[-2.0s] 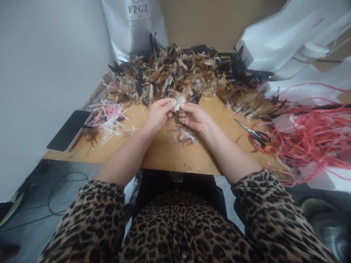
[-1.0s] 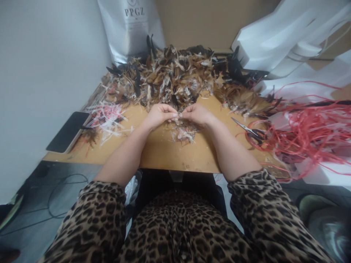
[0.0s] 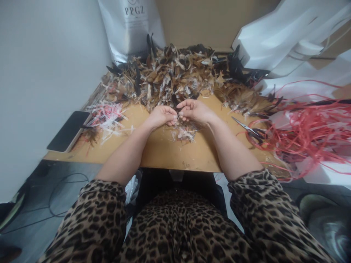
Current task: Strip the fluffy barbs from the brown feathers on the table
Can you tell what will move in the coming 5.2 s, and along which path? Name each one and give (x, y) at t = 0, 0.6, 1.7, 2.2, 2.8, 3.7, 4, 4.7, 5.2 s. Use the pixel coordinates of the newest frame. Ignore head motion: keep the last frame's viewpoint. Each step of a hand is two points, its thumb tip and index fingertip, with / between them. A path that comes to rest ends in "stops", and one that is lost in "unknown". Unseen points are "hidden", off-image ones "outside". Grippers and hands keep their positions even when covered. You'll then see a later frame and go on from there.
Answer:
bunch of brown feathers: (179, 117) (179, 117) (176, 118) (176, 119) (176, 117) (176, 115) (176, 114) (177, 110) (177, 103)
left hand: (178, 118)/(177, 116) (180, 121)/(178, 118) (178, 118)/(175, 117) (177, 122)/(175, 118) (172, 117)/(177, 116) (172, 116)/(174, 117) (170, 119)/(172, 120) (172, 119)/(173, 120) (177, 105)/(175, 109)
right hand: (178, 114)/(178, 108) (174, 112)/(178, 108) (177, 121)/(178, 121) (176, 117)/(176, 115) (179, 118)/(175, 118) (180, 117)/(178, 117) (181, 116)/(179, 116) (179, 111)/(180, 110) (182, 104)/(179, 104)

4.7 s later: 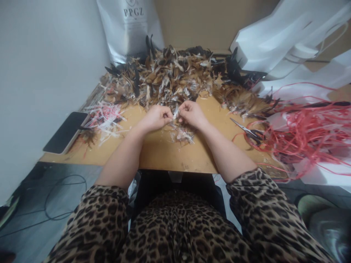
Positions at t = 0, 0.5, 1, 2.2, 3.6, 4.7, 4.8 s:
bunch of brown feathers: (176, 112) (176, 105) (173, 102) (174, 103) (172, 99) stops
left hand: (171, 121)/(172, 121) (176, 107)/(174, 111) (176, 110)/(172, 109) (175, 108)/(174, 110) (173, 103)/(168, 104) (176, 107)/(171, 108) (176, 107)/(171, 107)
right hand: (178, 113)/(179, 112) (181, 105)/(178, 106) (176, 105)/(176, 103) (174, 104)/(179, 106) (173, 99)/(177, 105) (174, 102)/(180, 106) (174, 101)/(180, 106)

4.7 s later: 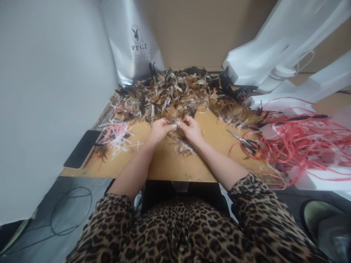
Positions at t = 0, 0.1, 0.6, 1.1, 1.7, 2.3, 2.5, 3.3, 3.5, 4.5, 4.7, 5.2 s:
bunch of brown feathers: (175, 119) (176, 118) (175, 118) (176, 118) (176, 119) (176, 117) (175, 118) (225, 99) (238, 97) (221, 107) (213, 100) hidden
right hand: (176, 122)/(182, 124) (176, 122)/(181, 124) (176, 121)/(180, 124) (177, 122)/(180, 124) (176, 122)/(179, 125) (177, 123)/(180, 125) (176, 123)/(178, 126) (226, 105)/(222, 108) (237, 104)/(233, 107) (225, 105)/(225, 104) (213, 103)/(214, 104) (204, 100)/(208, 98)

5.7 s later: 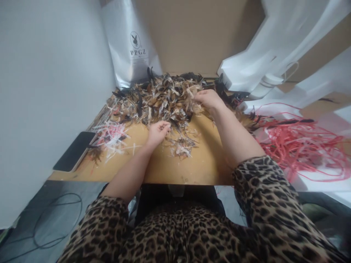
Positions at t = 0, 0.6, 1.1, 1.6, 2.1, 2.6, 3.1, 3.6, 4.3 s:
small tuft of brown feathers: (191, 96) (182, 112) (173, 121) (181, 115) (182, 114) (173, 120) (174, 118) (175, 118) (155, 109)
left hand: (171, 126)/(170, 126) (169, 123)/(168, 124) (173, 127)/(172, 126) (168, 122)/(166, 122) (168, 122)/(166, 122) (171, 125)/(169, 125) (172, 126)/(169, 125) (173, 127)/(171, 126) (158, 115)/(156, 117)
right hand: (191, 97)/(195, 100) (181, 110)/(184, 111) (170, 123)/(173, 123) (183, 118)/(183, 118) (180, 118)/(183, 119) (171, 125)/(174, 125) (171, 121)/(176, 124) (170, 123)/(174, 124) (173, 119)/(174, 116)

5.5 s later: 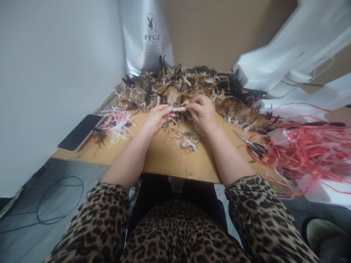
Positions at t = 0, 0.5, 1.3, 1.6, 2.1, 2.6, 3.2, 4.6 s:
small tuft of brown feathers: (171, 99) (171, 98) (181, 103) (181, 103) (180, 102) (181, 103) (183, 103) (166, 96)
left hand: (173, 108)/(171, 108) (172, 107)/(170, 107) (179, 113)/(178, 113) (179, 113)/(179, 113) (178, 113)/(177, 111) (179, 113)/(178, 112) (181, 115)/(179, 113) (170, 105)/(168, 106)
right hand: (189, 107)/(185, 108) (192, 101)/(193, 101) (182, 106)/(186, 112) (180, 109)/(184, 113) (181, 108)/(182, 109) (180, 110)/(184, 113) (179, 110)/(183, 112) (187, 109)/(184, 110)

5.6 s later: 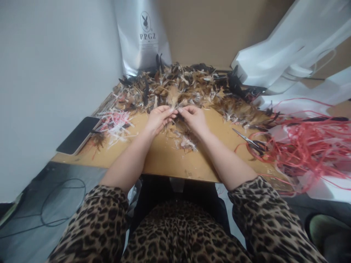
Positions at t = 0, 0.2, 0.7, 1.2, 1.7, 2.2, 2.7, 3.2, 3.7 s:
small tuft of brown feathers: (173, 99) (181, 101) (181, 103) (181, 106) (182, 110) (168, 98) (169, 99) (172, 102) (176, 105)
dark brown feather: hidden hidden hidden hidden hidden hidden (186, 118) (184, 112) (181, 111)
left hand: (175, 109)/(173, 110) (179, 113)/(177, 114) (179, 114)/(178, 115) (180, 117)/(179, 118) (182, 121)/(180, 122) (173, 108)/(170, 109) (173, 108)/(170, 110) (176, 112)/(173, 113) (178, 115)/(177, 115)
right hand: (178, 108)/(179, 113) (179, 107)/(184, 115) (179, 110)/(184, 116) (177, 113)/(182, 117) (181, 108)/(187, 113) (191, 113)/(193, 114) (193, 124)/(187, 124) (187, 109)/(190, 112) (183, 109)/(187, 112)

